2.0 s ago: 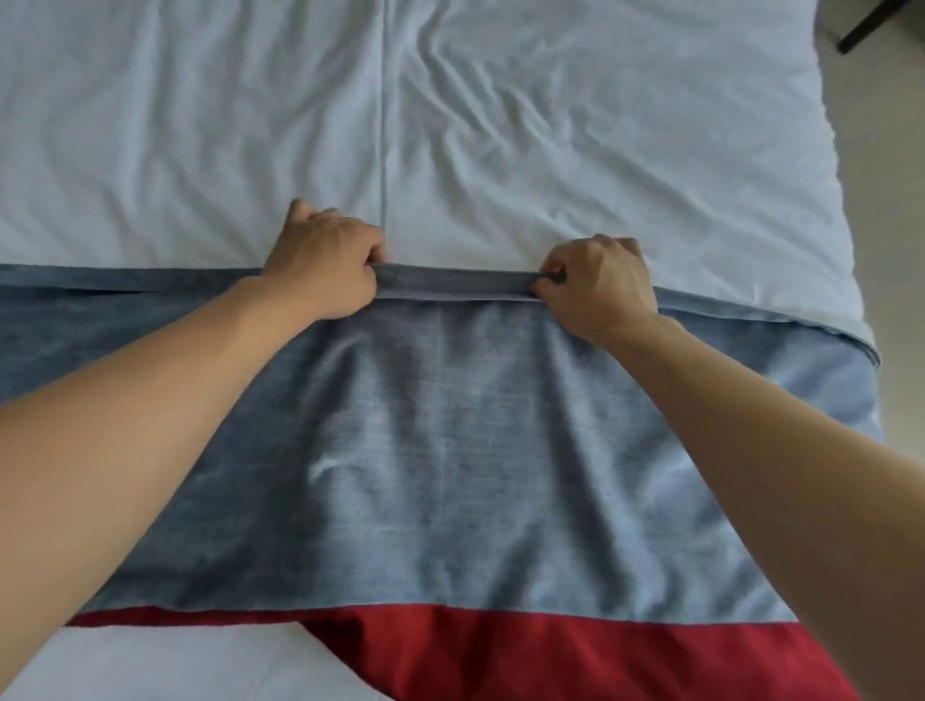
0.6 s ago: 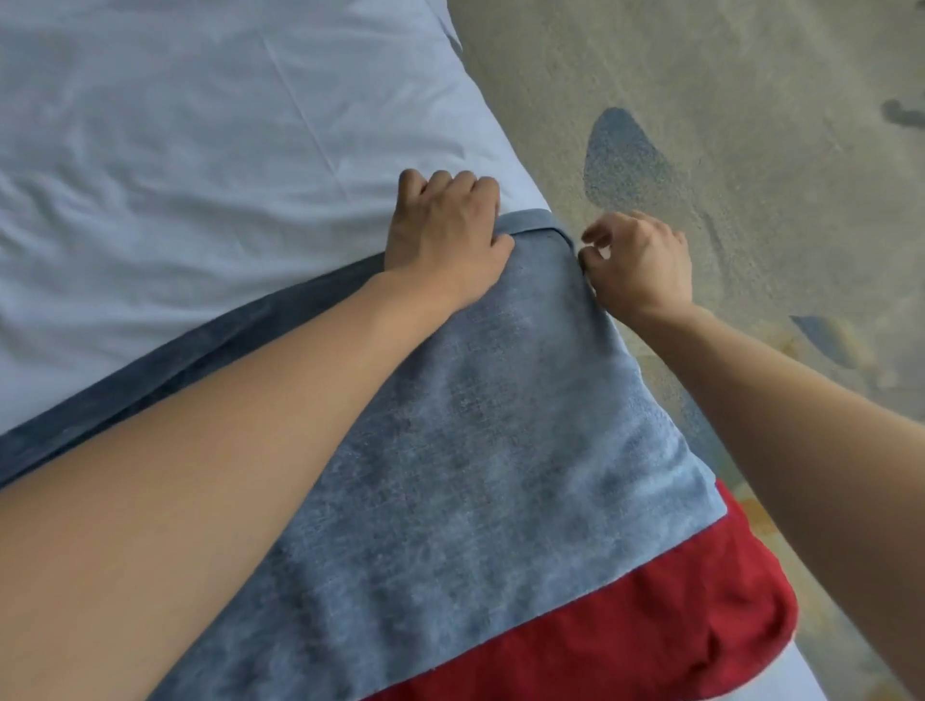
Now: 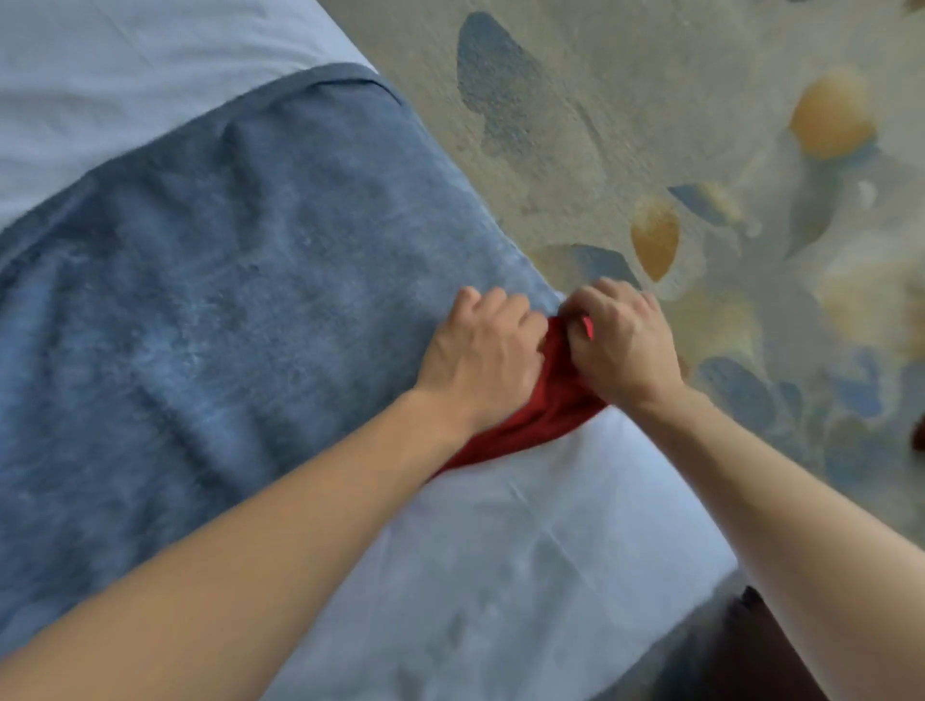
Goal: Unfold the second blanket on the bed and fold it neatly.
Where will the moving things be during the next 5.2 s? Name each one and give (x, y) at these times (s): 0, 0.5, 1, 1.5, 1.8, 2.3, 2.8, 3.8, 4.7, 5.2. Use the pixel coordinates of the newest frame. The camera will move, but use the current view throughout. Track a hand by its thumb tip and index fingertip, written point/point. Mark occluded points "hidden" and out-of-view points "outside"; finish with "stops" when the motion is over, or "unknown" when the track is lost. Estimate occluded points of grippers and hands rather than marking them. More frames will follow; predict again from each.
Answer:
blue-gray blanket with red border: (130, 405) (178, 415) (133, 467) outside outside outside outside outside outside outside
left hand: (533, 351)/(525, 344) (565, 424)/(552, 420) (588, 483)/(582, 476) (217, 656)/(213, 654) (153, 646)/(150, 656) outside outside outside outside outside
right hand: (583, 324)/(571, 320) (620, 422)/(608, 417) (619, 484)/(613, 474) (310, 615)/(301, 620) (291, 583)/(288, 584) outside outside outside outside outside

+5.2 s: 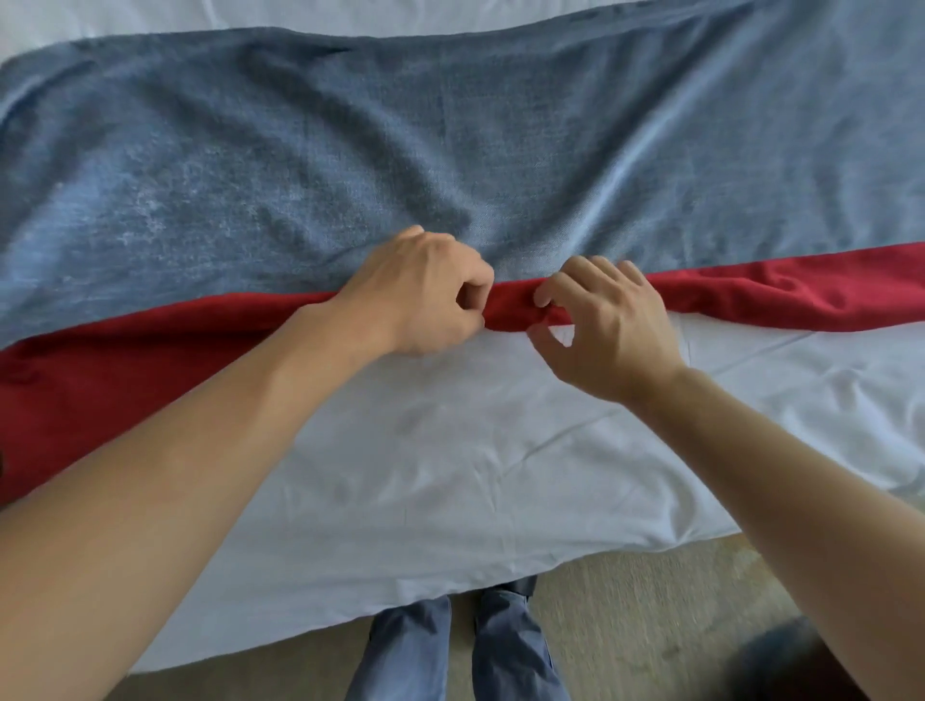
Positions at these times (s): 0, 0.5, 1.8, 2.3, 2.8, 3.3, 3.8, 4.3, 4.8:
blue-gray blanket with red border: (578, 181) (577, 179) (590, 205) (496, 220) (415, 253) (441, 261) (486, 245) (657, 193) (712, 208)
left hand: (476, 309)/(463, 316) (455, 271)/(458, 275) (373, 400)/(374, 398) (184, 385)/(181, 369) (149, 453)/(157, 453) (137, 502)/(141, 492) (508, 450)/(518, 439) (689, 327)/(691, 326) (760, 371)/(776, 373)
right hand: (541, 318)/(550, 304) (533, 321)/(532, 315) (476, 400)/(478, 395) (326, 402)/(315, 395) (312, 437)/(306, 440) (288, 481)/(270, 483) (628, 432)/(612, 409) (803, 321)/(799, 317) (835, 369)/(839, 376)

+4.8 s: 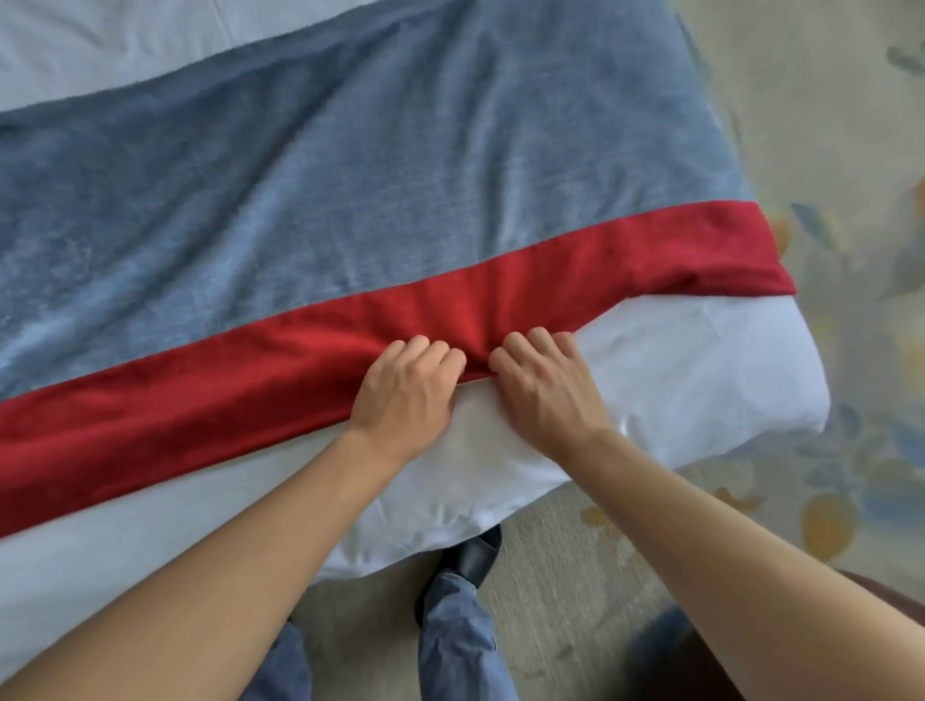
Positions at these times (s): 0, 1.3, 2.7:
blue-gray blanket with red border: (325, 231) (392, 241) (240, 230)
left hand: (438, 379)/(443, 380) (626, 356)/(620, 354) (135, 170)/(110, 118)
right hand: (510, 366)/(510, 373) (702, 324)/(694, 324) (214, 162)/(215, 103)

